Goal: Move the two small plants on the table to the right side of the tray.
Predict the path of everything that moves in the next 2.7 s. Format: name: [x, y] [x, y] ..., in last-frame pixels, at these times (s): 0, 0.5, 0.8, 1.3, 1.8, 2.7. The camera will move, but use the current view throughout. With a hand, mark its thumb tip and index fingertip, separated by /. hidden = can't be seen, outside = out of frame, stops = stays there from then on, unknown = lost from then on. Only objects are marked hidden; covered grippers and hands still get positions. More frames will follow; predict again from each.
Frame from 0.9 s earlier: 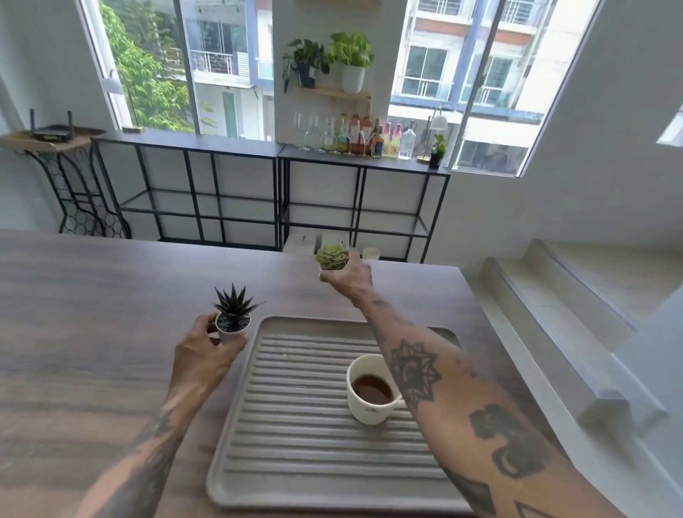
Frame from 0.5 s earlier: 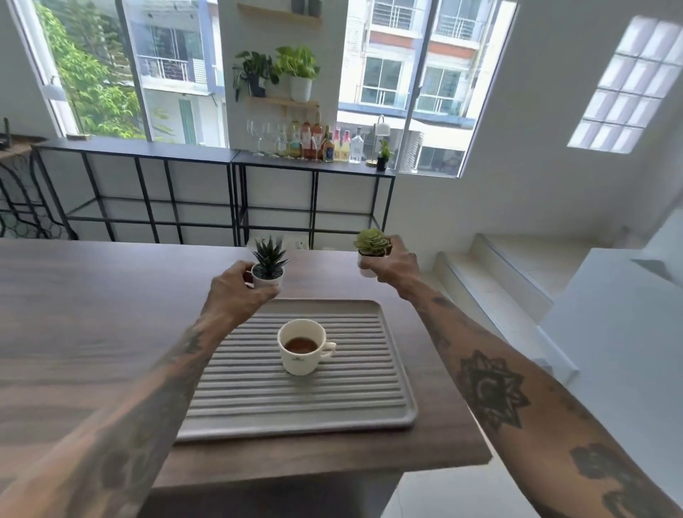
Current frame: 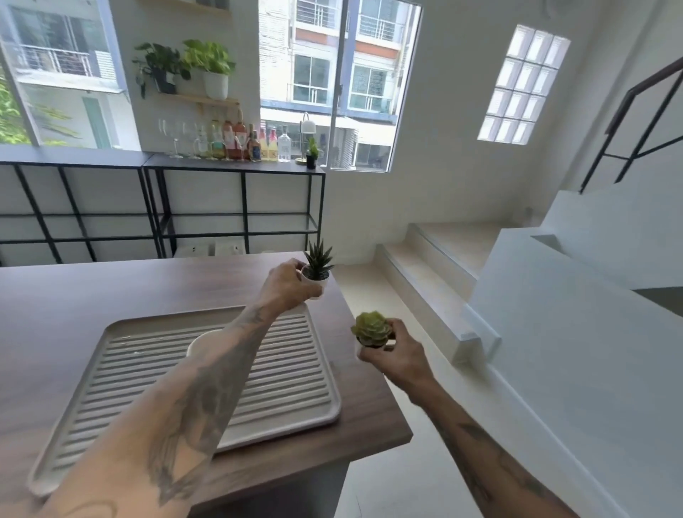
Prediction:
spiky dark green succulent in white pot: [316, 271] [341, 317] [342, 318] [330, 331] stops
light green rosette succulent in white pot: [371, 333] [364, 371] [362, 367] [361, 374] stops
left hand: [323, 293]/[314, 277] [344, 337]/[340, 327] [347, 332]/[337, 316] [202, 316]/[204, 307] [82, 316]/[59, 296] [160, 415]/[149, 385]
right hand: [360, 356]/[375, 329] [347, 388]/[365, 364] [345, 395]/[368, 355] [318, 308]/[328, 287] [220, 293]/[241, 269] [270, 388]/[282, 360]

